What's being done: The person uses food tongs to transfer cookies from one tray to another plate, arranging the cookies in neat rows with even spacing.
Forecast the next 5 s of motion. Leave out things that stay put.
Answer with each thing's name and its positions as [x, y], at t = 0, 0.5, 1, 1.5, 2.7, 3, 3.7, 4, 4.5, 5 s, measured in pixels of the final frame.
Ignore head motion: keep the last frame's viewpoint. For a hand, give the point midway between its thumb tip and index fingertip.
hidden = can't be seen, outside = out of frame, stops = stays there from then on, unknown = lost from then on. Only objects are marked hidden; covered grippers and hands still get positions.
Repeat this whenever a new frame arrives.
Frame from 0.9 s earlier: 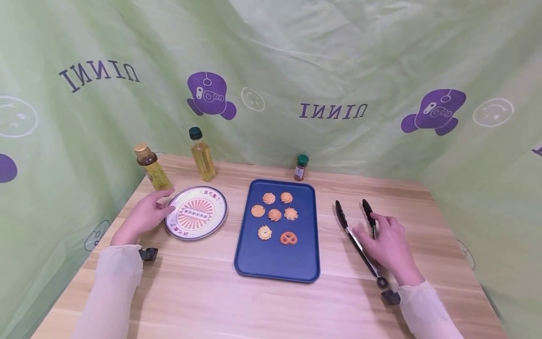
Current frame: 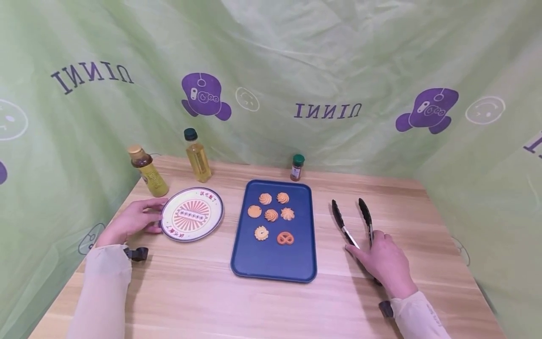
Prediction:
metal tongs with black tips: [360, 236] [360, 234] [361, 232] [342, 224] [301, 211] [299, 210] [294, 207] [293, 207] [292, 206] [274, 203]
swirl butter cookie: [265, 199] [265, 199] [265, 199] [265, 199] [265, 199] [265, 199] [265, 199] [265, 197] [264, 196] [245, 194]
right hand: [363, 245] [368, 247] [368, 236] [349, 229] [310, 217] [306, 214] [301, 214] [300, 214] [298, 212] [279, 210]

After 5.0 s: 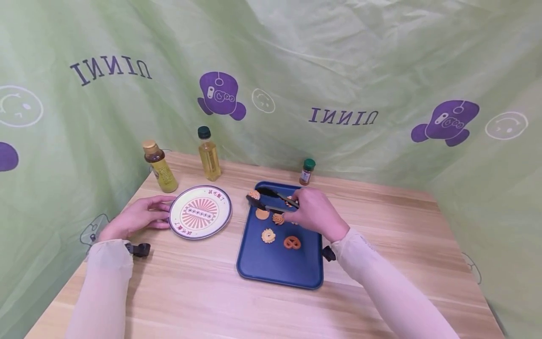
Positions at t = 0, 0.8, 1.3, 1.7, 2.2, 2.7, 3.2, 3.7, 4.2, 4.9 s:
metal tongs with black tips: [284, 206] [227, 205] [223, 207] [223, 208] [231, 209] [256, 217] [295, 220] [316, 218] stops
swirl butter cookie: [254, 195] [199, 196] stops
right hand: [288, 213] [232, 213] [227, 214] [227, 216] [236, 219] [264, 224] [305, 226] [324, 224] stops

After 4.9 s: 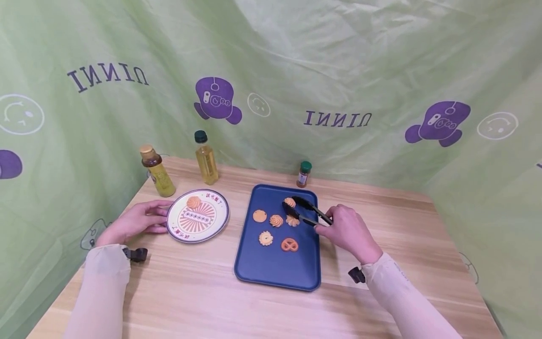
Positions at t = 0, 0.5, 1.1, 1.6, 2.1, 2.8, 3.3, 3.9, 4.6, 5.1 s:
metal tongs with black tips: [315, 218] [315, 217] [311, 215] [292, 214] [265, 217] [233, 214] [232, 214] [230, 215] [238, 219] [253, 221]
swirl butter cookie: [290, 202] [289, 202] [286, 201] [265, 200] [235, 203] [208, 202] stops
right hand: [323, 225] [322, 225] [319, 224] [300, 222] [270, 223] [239, 224] [235, 224] [234, 227] [243, 229] [261, 229]

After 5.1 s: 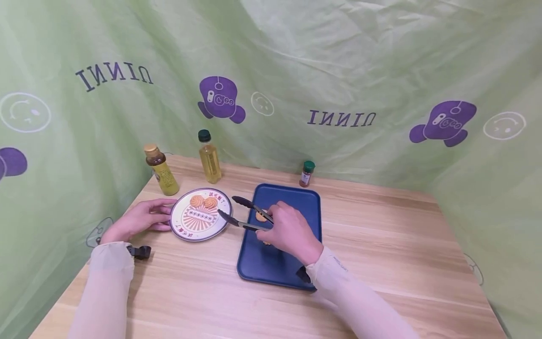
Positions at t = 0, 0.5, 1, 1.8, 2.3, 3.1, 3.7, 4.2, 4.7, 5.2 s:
metal tongs with black tips: [256, 220] [277, 222] [290, 225] [292, 224] [292, 223] [276, 220] [239, 225] [214, 224] stops
flat round cookie: [261, 217] [261, 217] [261, 217] [262, 214] [263, 213] [245, 209] [208, 214] [187, 212] stops
right hand: [264, 228] [285, 229] [298, 233] [301, 232] [301, 230] [284, 227] [245, 231] [224, 234] [220, 232] [219, 231]

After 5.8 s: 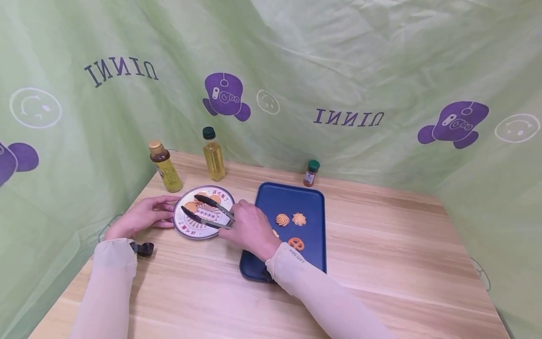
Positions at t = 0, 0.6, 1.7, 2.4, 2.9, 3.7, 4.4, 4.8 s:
metal tongs with black tips: [219, 219] [241, 224] [300, 239] [314, 240] [314, 239] [314, 237] [292, 230] [261, 226]
ridged swirl cookie: [282, 219] [282, 219] [282, 219] [282, 219] [283, 220] [282, 218] [260, 211] [228, 210]
right hand: [227, 228] [249, 233] [310, 247] [324, 248] [324, 248] [323, 245] [299, 238] [269, 234]

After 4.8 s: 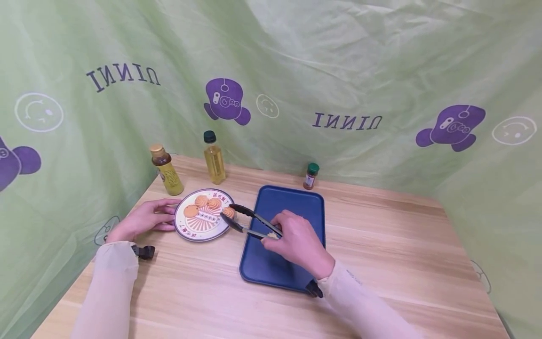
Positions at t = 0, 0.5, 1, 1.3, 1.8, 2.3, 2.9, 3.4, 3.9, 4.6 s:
metal tongs with black tips: [261, 228] [234, 228] [230, 226] [230, 227] [235, 227] [250, 229] [283, 237] [317, 241] [329, 247] [331, 249]
ridged swirl cookie: [228, 213] [205, 214] stops
right hand: [268, 236] [240, 235] [236, 235] [236, 235] [242, 234] [258, 236] [291, 244] [323, 249] [337, 256] [340, 260]

